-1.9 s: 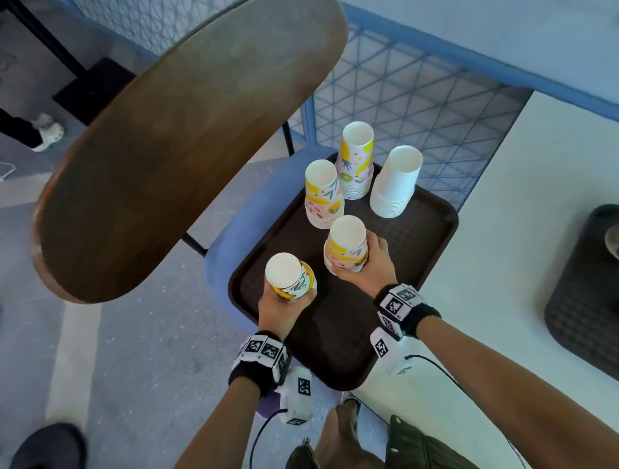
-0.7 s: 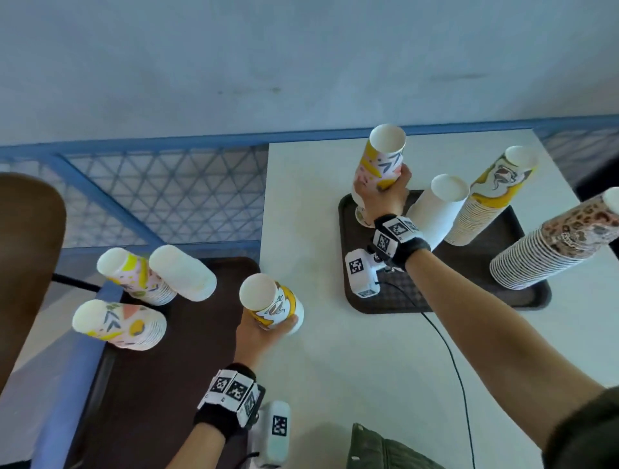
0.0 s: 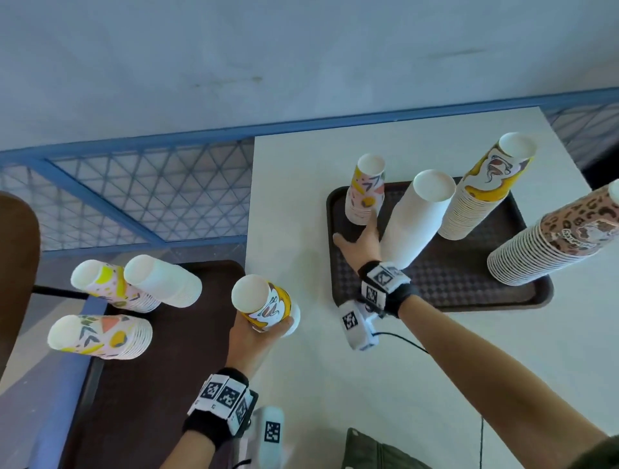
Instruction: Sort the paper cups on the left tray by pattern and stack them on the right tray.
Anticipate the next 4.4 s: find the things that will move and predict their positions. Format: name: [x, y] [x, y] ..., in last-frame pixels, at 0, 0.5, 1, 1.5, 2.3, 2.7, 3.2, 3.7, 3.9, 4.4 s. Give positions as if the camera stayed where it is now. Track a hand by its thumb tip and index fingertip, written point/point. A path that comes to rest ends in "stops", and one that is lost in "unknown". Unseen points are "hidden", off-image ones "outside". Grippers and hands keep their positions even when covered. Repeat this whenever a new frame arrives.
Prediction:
short yellow cartoon cup stack: [264, 305] [452, 263] outside [555, 133] hidden hidden hidden hidden hidden hidden
short pink fruit-pattern cup stack: [102, 337] [102, 337] [102, 337] [102, 337] [102, 337] [115, 329] [145, 353] [172, 370] [175, 369] [173, 352]
short white cup stack: [163, 281] [163, 281] [163, 281] [163, 281] [163, 281] [163, 281] [187, 310] [205, 342] [202, 343] [225, 315]
left hand: [293, 322]/[269, 294] [483, 306]/[451, 258] outside/[582, 73] [567, 153]/[496, 107] [76, 369]/[43, 357] [90, 339]/[48, 321] [128, 360]/[103, 341] [179, 383]/[148, 368] [182, 379]/[148, 368] [191, 369]/[157, 352]
right hand: [335, 235]/[372, 210] [477, 421]/[484, 363] [513, 457]/[504, 384] [514, 427]/[502, 392] [190, 302]/[196, 276] [139, 293]/[153, 240] [168, 330]/[178, 289] [188, 374]/[199, 324] [186, 375]/[197, 326] [205, 350]/[223, 295]

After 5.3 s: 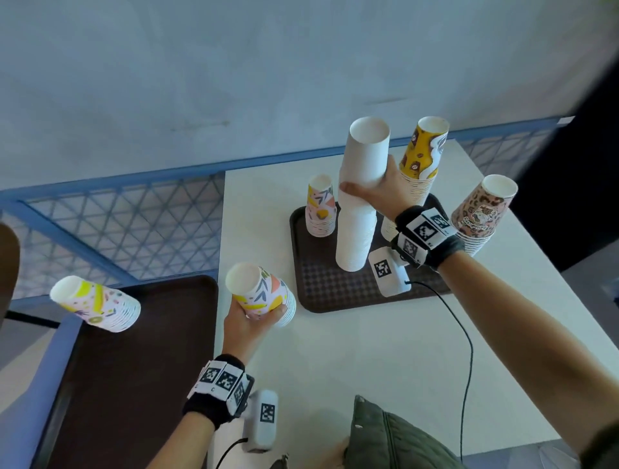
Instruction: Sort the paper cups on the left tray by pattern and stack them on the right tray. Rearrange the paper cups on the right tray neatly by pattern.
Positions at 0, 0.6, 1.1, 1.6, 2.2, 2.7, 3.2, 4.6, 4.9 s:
short pink fruit-pattern cup stack: [261, 293] [292, 176] [320, 181] [320, 181] [320, 181] [320, 181] [320, 181] hidden hidden
short pink fruit-pattern cup stack: [96, 304] [96, 304] [96, 304] [96, 304] hidden hidden hidden [323, 153] hidden
short white cup stack: [365, 162] [363, 182] hidden hidden hidden hidden hidden hidden hidden
left hand: [286, 307]/[263, 283] [321, 187]/[291, 174] [326, 187]/[296, 171] unknown
right hand: [340, 184]/[370, 158] [409, 363]/[418, 315] [421, 399]/[438, 353] unknown

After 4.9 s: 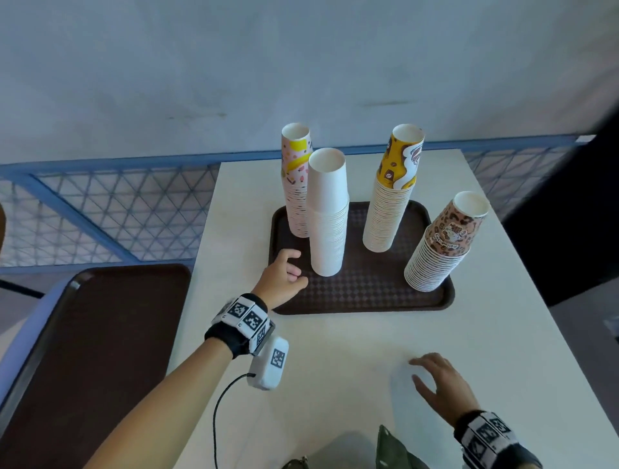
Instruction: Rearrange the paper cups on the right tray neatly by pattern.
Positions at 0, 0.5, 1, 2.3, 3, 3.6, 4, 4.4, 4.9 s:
tall white cup stack: [328, 216] [326, 214] [328, 214] [293, 190] [293, 190] [293, 190] [304, 212] [309, 211] [408, 188]
tall yellow cartoon cup stack: [393, 191] [393, 191] [393, 191] [393, 191] [405, 178] [375, 170] stops
leopard-print cup stack: [446, 242] [446, 242] [443, 244] [436, 248] [433, 258] [435, 256] [436, 254] [434, 258] [433, 262]
left hand: [307, 278]/[299, 253] [334, 228]/[302, 188] [351, 202]/[313, 172] [423, 167]/[392, 120] [427, 141]/[402, 121] [399, 134]/[363, 93] [311, 168]/[276, 122] [323, 189]/[291, 167] [420, 174]/[387, 148]
right hand: [412, 387]/[407, 370] [452, 281]/[497, 257] [432, 249]/[477, 214] [432, 258]/[454, 233] [430, 265]/[450, 237] [428, 265]/[446, 238] [428, 266]/[447, 239] stops

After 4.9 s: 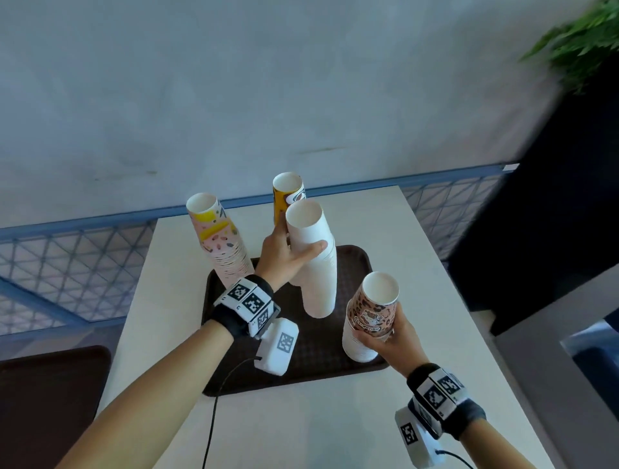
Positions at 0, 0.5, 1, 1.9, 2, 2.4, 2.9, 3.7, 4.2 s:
tall white cup stack: [314, 259] [336, 240] [344, 228] [349, 213] stops
tall yellow cartoon cup stack: [285, 201] [285, 201] [285, 201] [294, 217] [295, 218] [306, 219] stops
tall pink fruit-pattern cup stack: [221, 240] [221, 240] [221, 240] [221, 240] [221, 240] [221, 240] [221, 240] [259, 235] [262, 233]
leopard-print cup stack: [370, 316] [372, 310] [373, 302] [371, 304] [371, 305] [371, 306] [311, 288] [282, 287] [231, 290]
left hand: [326, 243]/[299, 212] [344, 269]/[321, 232] [353, 280]/[331, 256] [312, 274]/[281, 255] [315, 266]/[283, 247] [324, 267]/[294, 245] [248, 293]/[214, 279] [271, 272]/[253, 245] [259, 324]/[233, 293]
right hand: [352, 337]/[373, 300] [354, 337]/[372, 301] [354, 340]/[373, 297] [355, 338]/[372, 305] [355, 338]/[373, 305] [355, 338]/[372, 306] [300, 315]/[321, 277] [274, 314]/[298, 278] [227, 321]/[252, 278]

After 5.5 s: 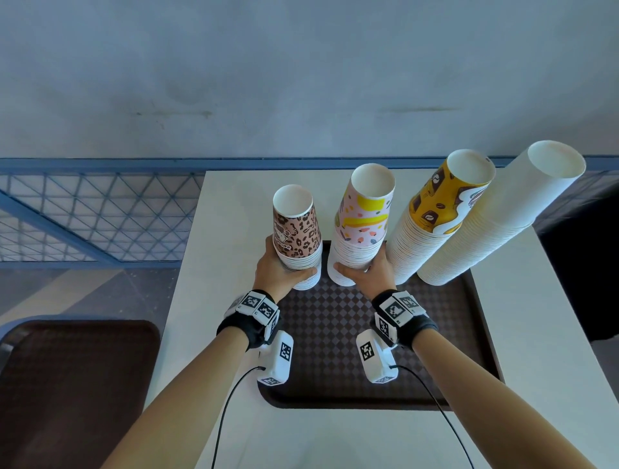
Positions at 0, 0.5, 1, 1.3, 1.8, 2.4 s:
left hand: [315, 270]/[283, 237] [316, 271]/[281, 238] [314, 298]/[279, 268] [388, 322]/[368, 289] [429, 273]/[379, 243] [422, 272]/[378, 246]
right hand: [336, 265]/[368, 238] [336, 264]/[368, 239] [350, 314]/[369, 286] [450, 292]/[478, 280] [443, 263]/[478, 226] [444, 263]/[473, 234]

